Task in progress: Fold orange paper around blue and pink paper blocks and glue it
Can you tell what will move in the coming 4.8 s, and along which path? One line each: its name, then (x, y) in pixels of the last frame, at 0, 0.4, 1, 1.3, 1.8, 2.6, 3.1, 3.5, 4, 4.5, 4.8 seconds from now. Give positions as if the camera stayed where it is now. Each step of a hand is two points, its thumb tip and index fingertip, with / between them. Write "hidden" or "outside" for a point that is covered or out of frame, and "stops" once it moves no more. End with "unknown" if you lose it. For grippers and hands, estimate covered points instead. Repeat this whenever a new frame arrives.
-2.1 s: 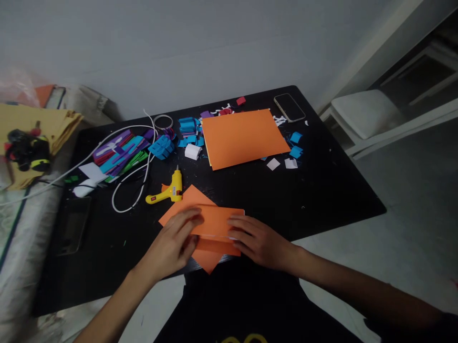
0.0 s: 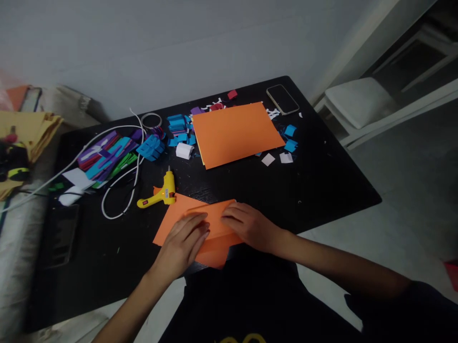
orange paper booklet with blue and pink pages: (213, 222) (212, 224) (212, 225) (207, 224) (214, 183) (223, 196) (227, 198) (226, 198) (224, 200) stops
left hand: (204, 234)/(212, 226) (200, 238)/(211, 229) (200, 234)/(201, 221) (200, 229)/(186, 201) (206, 185)/(205, 179) (210, 197)/(218, 182) (216, 201)/(225, 185) (224, 200)/(226, 184) (219, 202)/(227, 185) (212, 212)/(227, 191) (210, 225)/(223, 205)
right hand: (230, 220)/(220, 224) (228, 226)/(225, 230) (221, 215)/(213, 207) (221, 226)/(216, 216) (212, 187)/(214, 167) (235, 177)/(239, 178) (278, 148)/(278, 151) (247, 179)/(238, 177) (233, 193)/(223, 181) stops

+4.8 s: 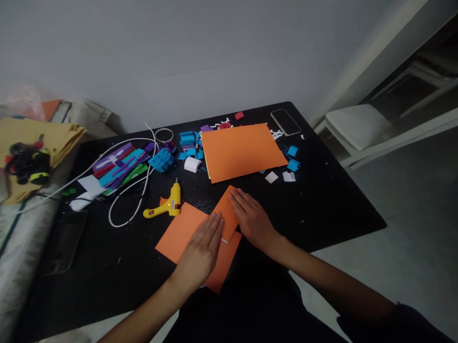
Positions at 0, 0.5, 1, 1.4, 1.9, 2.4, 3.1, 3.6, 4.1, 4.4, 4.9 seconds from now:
orange paper booklet with blue and pink pages: (226, 213) (226, 214) (225, 213) (226, 214) (228, 212) (222, 202) (221, 199) stops
left hand: (212, 239)/(227, 219) (214, 242)/(226, 223) (215, 230)/(224, 221) (222, 208)/(216, 208) (220, 211)/(215, 209) (219, 211)/(219, 201) (214, 199)/(205, 188) (205, 203)/(213, 196) (209, 202)/(216, 192) (214, 206)/(218, 192) (216, 206)/(218, 194)
right hand: (239, 211)/(226, 196) (237, 209)/(226, 193) (237, 209)/(228, 191) (236, 209)/(227, 192) (241, 206)/(243, 190) (226, 203)/(228, 190) (219, 190)/(219, 189) (225, 186)/(220, 190) stops

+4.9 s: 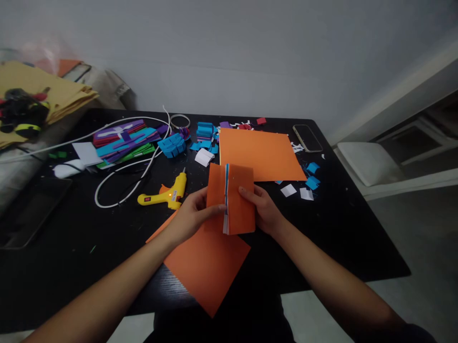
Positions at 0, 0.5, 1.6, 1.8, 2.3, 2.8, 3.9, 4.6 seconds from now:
orange paper booklet with blue and pink pages: (233, 198) (233, 197) (249, 179) (250, 179) (245, 183) (261, 173) (285, 165) (274, 165)
yellow hot glue gun: (170, 194) (170, 194) (175, 190) (172, 194) (177, 178) (176, 177) hidden hidden
stack of large orange sheets: (260, 155) (260, 155) (260, 155) (260, 155) (260, 155) (260, 155) (264, 148) (261, 146)
left hand: (229, 207)/(230, 194) (232, 210)/(228, 200) (172, 188)/(173, 180) (157, 201)/(164, 192) (167, 184)/(170, 176) (151, 172)/(146, 182) (239, 140)/(237, 139) (231, 136)/(232, 134)
right hand: (239, 188)/(234, 188) (240, 190)/(239, 188) (249, 179)/(247, 174) (248, 179)/(247, 172) (245, 183)/(243, 178) (263, 178)/(259, 177) (285, 175)/(278, 168) (274, 165)/(275, 156)

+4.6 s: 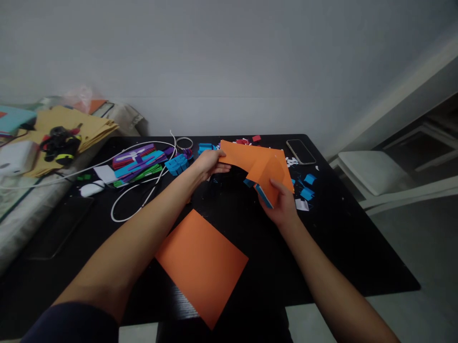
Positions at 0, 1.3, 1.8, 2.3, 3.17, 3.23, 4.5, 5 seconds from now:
orange paper booklet with blue and pink pages: (268, 179) (269, 176) (260, 189) (257, 187) (256, 185) (256, 185) (267, 208) (223, 230)
black-handled scissors: hidden (216, 195) (193, 199) (198, 196) (210, 212) (211, 213) (190, 195) (195, 191)
left hand: (228, 154)/(229, 153) (211, 205)/(204, 200) (185, 221)/(170, 219) (196, 222)/(181, 215) (194, 229)/(190, 223) (194, 230)/(191, 224) (194, 215)/(188, 211) (218, 228)/(213, 208)
right hand: (267, 179)/(268, 171) (270, 178)/(268, 172) (259, 185)/(257, 175) (255, 190)/(255, 181) (254, 189)/(255, 181) (253, 190)/(254, 183) (266, 198)/(254, 192) (232, 229)/(218, 222)

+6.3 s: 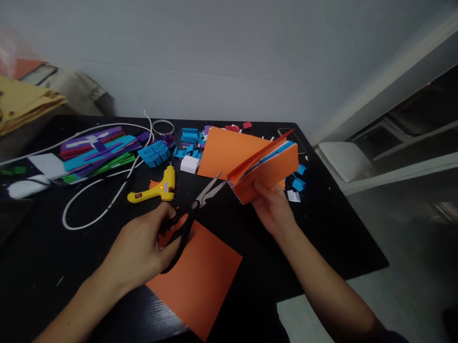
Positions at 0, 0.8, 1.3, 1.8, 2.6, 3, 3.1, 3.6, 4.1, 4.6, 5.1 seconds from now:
orange paper booklet with blue and pink pages: (265, 169) (259, 172) (254, 174) (251, 177) (250, 175) (246, 178) (246, 178) (245, 178) (240, 182) stops
black-handled scissors: (195, 205) (194, 206) (199, 210) (201, 211) stops
left hand: (186, 232)/(173, 228) (177, 232)/(169, 230) (187, 236)/(173, 241) (191, 239)/(174, 245) (191, 238)/(174, 245) (192, 237)/(176, 243) (193, 236)/(177, 242) (192, 239)/(173, 245) (193, 237)/(175, 243) stops
right hand: (254, 180)/(256, 169) (252, 182)/(253, 171) (248, 188)/(249, 178) (244, 192)/(246, 181) (243, 190)/(245, 179) (240, 194)/(241, 184) (240, 194)/(241, 184) (239, 194)/(241, 184) (235, 198)/(237, 187) stops

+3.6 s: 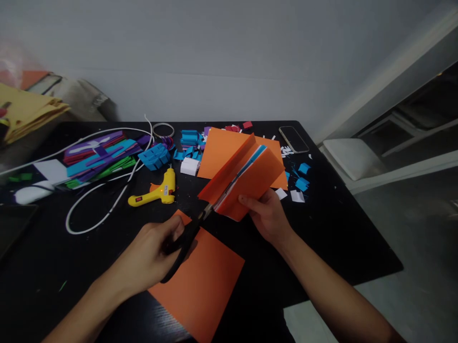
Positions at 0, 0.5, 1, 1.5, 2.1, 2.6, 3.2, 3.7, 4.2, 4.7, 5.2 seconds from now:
orange paper booklet with blue and pink pages: (245, 179) (240, 183) (240, 183) (240, 183) (242, 182) (241, 184) (241, 183) (239, 186) (238, 186) (259, 182) (227, 228)
black-handled scissors: (201, 215) (201, 216) (202, 215) (202, 215) (201, 213) (201, 213) (200, 211) (201, 216) (200, 217) (180, 196) (178, 197)
left hand: (192, 243)/(173, 249) (194, 240)/(175, 247) (193, 242)/(177, 249) (193, 239)/(176, 247) (185, 237)/(176, 240) (184, 236)/(175, 237) (177, 236)/(175, 231) (180, 235)/(177, 232) (185, 234)/(174, 239) (181, 219)/(173, 223) (206, 232)/(199, 218)
right hand: (238, 196)/(241, 185) (235, 200)/(237, 189) (234, 199)/(237, 188) (234, 201)/(237, 189) (233, 200)/(237, 189) (232, 202)/(236, 196) (234, 202)/(233, 193) (230, 205)/(230, 194) (229, 205)/(229, 192) (241, 191)/(244, 179) (240, 222)/(226, 218)

